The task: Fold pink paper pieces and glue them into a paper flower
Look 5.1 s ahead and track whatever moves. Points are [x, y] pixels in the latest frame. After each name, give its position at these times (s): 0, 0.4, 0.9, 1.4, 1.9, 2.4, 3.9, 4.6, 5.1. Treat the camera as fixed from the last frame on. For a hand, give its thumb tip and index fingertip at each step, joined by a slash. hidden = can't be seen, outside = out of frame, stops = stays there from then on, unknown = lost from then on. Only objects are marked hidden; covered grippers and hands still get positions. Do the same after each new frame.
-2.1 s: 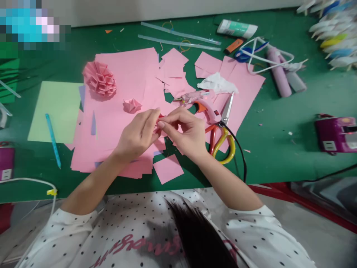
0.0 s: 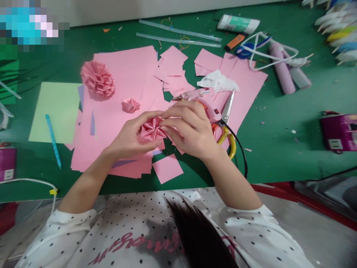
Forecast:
pink folded paper star-shaped flower: [153, 129] [153, 125] [153, 126] [153, 127] [153, 126] [145, 119] [149, 130] [148, 129] [144, 128]
left hand: [161, 142]/[164, 114] [158, 135]/[160, 106] [160, 140]/[162, 106] [161, 139]/[163, 109] [163, 138]/[161, 107] [156, 122]/[153, 107] [149, 109]/[156, 122] [148, 112]/[153, 125] [145, 110]/[153, 119]
right hand: [165, 125]/[160, 126] [162, 129]/[159, 121] [159, 131]/[161, 128] [159, 131]/[159, 129] [160, 128]/[160, 130] [163, 131]/[165, 112] [151, 131]/[147, 121] [155, 129]/[154, 114] [195, 99]/[216, 93]

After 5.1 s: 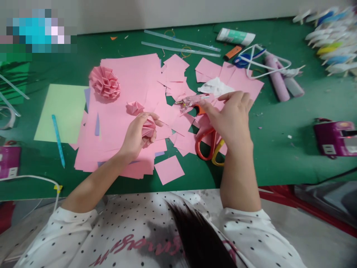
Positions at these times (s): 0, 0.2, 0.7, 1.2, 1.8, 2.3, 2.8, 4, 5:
pink folded paper star-shaped flower: [148, 130] [149, 131] [155, 135] [155, 134] [155, 125] [157, 133] [153, 132] [149, 128] [147, 128]
left hand: [149, 112]/[156, 121] [151, 115]/[158, 121] [156, 117]/[163, 126] [158, 118]/[163, 112] [164, 127]/[165, 114] [167, 141]/[171, 115] [161, 135]/[163, 126] [161, 128]/[159, 123] [163, 127]/[160, 122]
right hand: [196, 103]/[216, 99] [173, 120]/[181, 106] [156, 135]/[156, 134] [160, 134]/[157, 134] [162, 126]/[161, 119] [158, 131]/[161, 129] [156, 133]/[154, 130] [193, 111]/[212, 110] [190, 108]/[205, 110]

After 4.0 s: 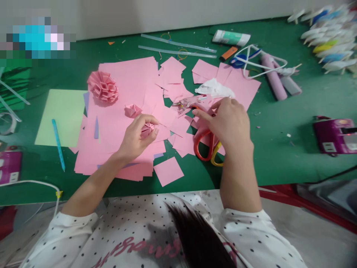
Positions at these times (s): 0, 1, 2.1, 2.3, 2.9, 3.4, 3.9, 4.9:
pink hot glue gun: [200, 103] [197, 98] [189, 97] [188, 102] [194, 116] [191, 118] stops
left hand: [159, 130]/[157, 125] [161, 130]/[158, 124] [165, 133]/[165, 127] [163, 131]/[163, 126] [159, 129]/[159, 130] [157, 130]/[159, 129] [157, 130]/[160, 127] [157, 130]/[161, 125]
right hand: [191, 112]/[210, 111] [188, 109]/[203, 111] [175, 116]/[184, 122] [169, 118]/[182, 118] [185, 121]/[190, 111] [187, 124]/[189, 112] [188, 123]/[187, 111] [188, 121]/[187, 107]

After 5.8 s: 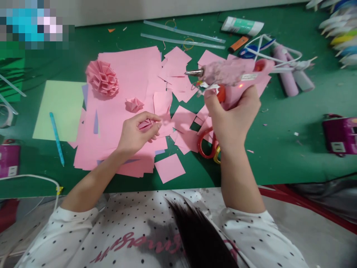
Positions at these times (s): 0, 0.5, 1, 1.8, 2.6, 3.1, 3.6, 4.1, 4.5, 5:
pink folded paper star-shaped flower: [147, 126] [149, 128] [145, 128] [154, 119] [160, 124] stops
pink hot glue gun: [207, 100] [215, 89] [216, 92] stops
left hand: [161, 124]/[160, 122] [163, 126]/[163, 120] [164, 126]/[161, 127] [156, 126]/[163, 104] [160, 132]/[165, 100] [161, 127]/[160, 126] [160, 126]/[161, 124] [160, 126]/[161, 121] stops

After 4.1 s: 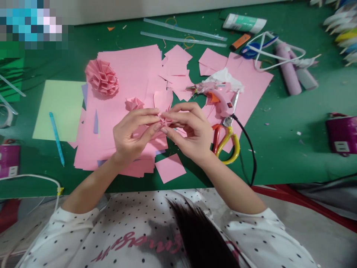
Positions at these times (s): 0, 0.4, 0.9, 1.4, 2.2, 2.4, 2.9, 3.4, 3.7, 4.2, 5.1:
pink folded paper star-shaped flower: [162, 121] [163, 122] [162, 121] [162, 121] [162, 115] [161, 115] [161, 111] [161, 118] [163, 119] [164, 120] [164, 122]
left hand: [161, 125]/[162, 121] [159, 126]/[164, 122] [158, 125]/[164, 121] [158, 125]/[167, 120] [162, 132]/[160, 97] [164, 132]/[159, 96] [162, 132]/[157, 97] [163, 132]/[161, 103] [163, 131]/[165, 110] [159, 127]/[168, 112] [164, 130]/[167, 121]
right hand: [162, 130]/[161, 118] [162, 131]/[161, 120] [163, 130]/[159, 120] [162, 132]/[159, 119] [165, 129]/[173, 98] [165, 129]/[173, 98] [169, 128]/[171, 100] [164, 131]/[164, 107] [163, 132]/[165, 110] [169, 124]/[166, 121] [165, 130]/[167, 125]

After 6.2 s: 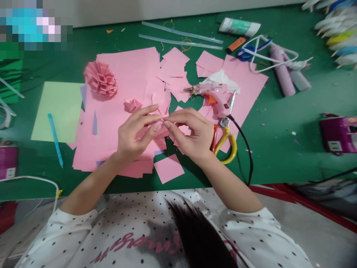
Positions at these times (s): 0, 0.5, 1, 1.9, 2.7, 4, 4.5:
pink folded paper star-shaped flower: [162, 123] [172, 116] [159, 122] [156, 117] [156, 120] [158, 133] [159, 133]
left hand: [161, 128]/[165, 117] [166, 142]/[151, 102] [168, 138]/[160, 106] [149, 113]/[155, 106] [150, 110]/[159, 112] [161, 132]/[166, 135] [163, 134]/[163, 138]
right hand: [165, 123]/[164, 125] [176, 114]/[174, 116] [166, 118]/[166, 120] [167, 119]/[166, 116] [168, 118]/[168, 114] [162, 137]/[160, 133] [163, 136]/[161, 137]

